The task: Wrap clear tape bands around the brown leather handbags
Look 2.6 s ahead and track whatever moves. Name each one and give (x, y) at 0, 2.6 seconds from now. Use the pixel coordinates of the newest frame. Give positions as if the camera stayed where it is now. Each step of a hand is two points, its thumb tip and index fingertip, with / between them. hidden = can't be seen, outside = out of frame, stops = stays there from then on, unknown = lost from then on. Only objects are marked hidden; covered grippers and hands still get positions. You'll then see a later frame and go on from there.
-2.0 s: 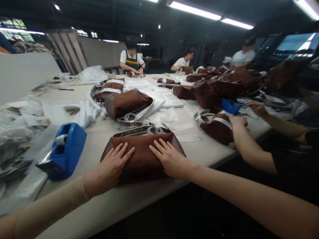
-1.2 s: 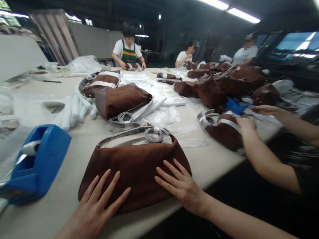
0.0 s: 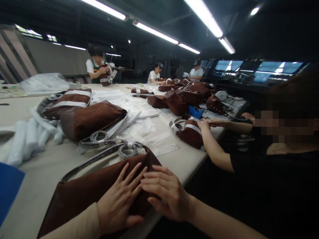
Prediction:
brown leather handbag: (102, 196) (93, 196)
right hand: (148, 201)/(141, 185) outside

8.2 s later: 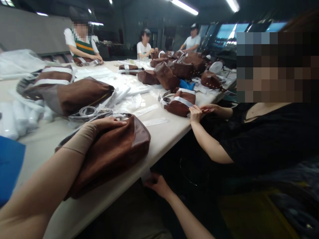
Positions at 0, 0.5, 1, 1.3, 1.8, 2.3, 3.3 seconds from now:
brown leather handbag: (110, 154) (108, 153) (106, 158) (102, 155) (94, 156) (102, 159) (98, 156)
translucent white wrapping strip: (146, 175) (146, 179) (146, 188) (153, 160) (130, 136) (131, 141) (129, 137)
left hand: (129, 124)/(121, 130) (128, 125)/(117, 126) (135, 148)/(131, 122) (137, 155)/(131, 130) (126, 135)/(127, 127) (119, 122)/(121, 109) (135, 150)/(140, 147)

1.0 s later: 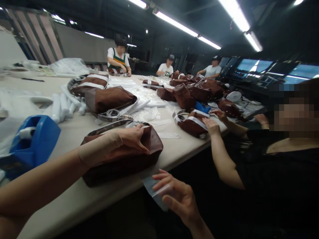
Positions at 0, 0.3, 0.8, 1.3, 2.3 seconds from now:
brown leather handbag: (122, 156) (117, 152) (114, 151) (119, 156) (116, 153)
translucent white wrapping strip: (157, 191) (164, 169) (146, 142) (145, 146) (144, 142)
left hand: (149, 154)/(148, 129) (147, 161)/(146, 137) (143, 140)/(144, 133) (140, 128)/(143, 116) (149, 156)/(153, 154)
right hand: (166, 198)/(159, 195) (179, 168)/(156, 160) (145, 137)/(143, 137) (143, 140)/(142, 138) (165, 130)/(158, 139)

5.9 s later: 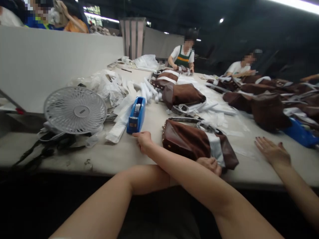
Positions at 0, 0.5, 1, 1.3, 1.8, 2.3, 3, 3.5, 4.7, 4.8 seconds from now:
small piece of clear tape: (133, 133) (229, 167) (226, 168) (223, 168) (219, 168) (220, 168) (218, 169) stops
right hand: (125, 126)/(128, 133) (232, 168)/(224, 171) (230, 167)/(226, 171) (223, 168)/(220, 172) (223, 169)/(218, 170) (222, 171)/(218, 167) (222, 174)/(218, 164) (224, 177)/(218, 167) (219, 166)/(220, 165) (221, 165)/(221, 165)

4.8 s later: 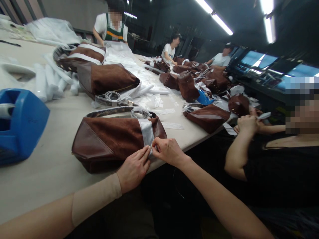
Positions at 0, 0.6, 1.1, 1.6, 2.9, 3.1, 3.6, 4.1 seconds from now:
brown leather handbag: (118, 141) (118, 140) (121, 141) (120, 140) (125, 140) (122, 140) stops
left hand: (147, 166)/(150, 160) (147, 165)/(151, 159) (144, 164)/(151, 157) (143, 168)/(148, 162) (125, 154)/(126, 133) (116, 153)/(116, 136) (94, 135)/(87, 122) (95, 138)/(88, 122)
right hand: (154, 147)/(154, 147) (156, 158)/(150, 151) (156, 161)/(150, 152) (163, 162)/(156, 156) (165, 150)/(162, 137) (160, 130)/(160, 122) (147, 118)/(151, 117) (145, 120)/(148, 116)

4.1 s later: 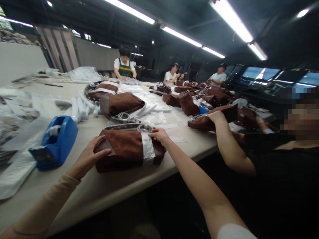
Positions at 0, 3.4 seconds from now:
left hand: (110, 148)/(105, 136) (106, 180)/(107, 180)
right hand: (148, 134)/(151, 131) (127, 193)/(119, 190)

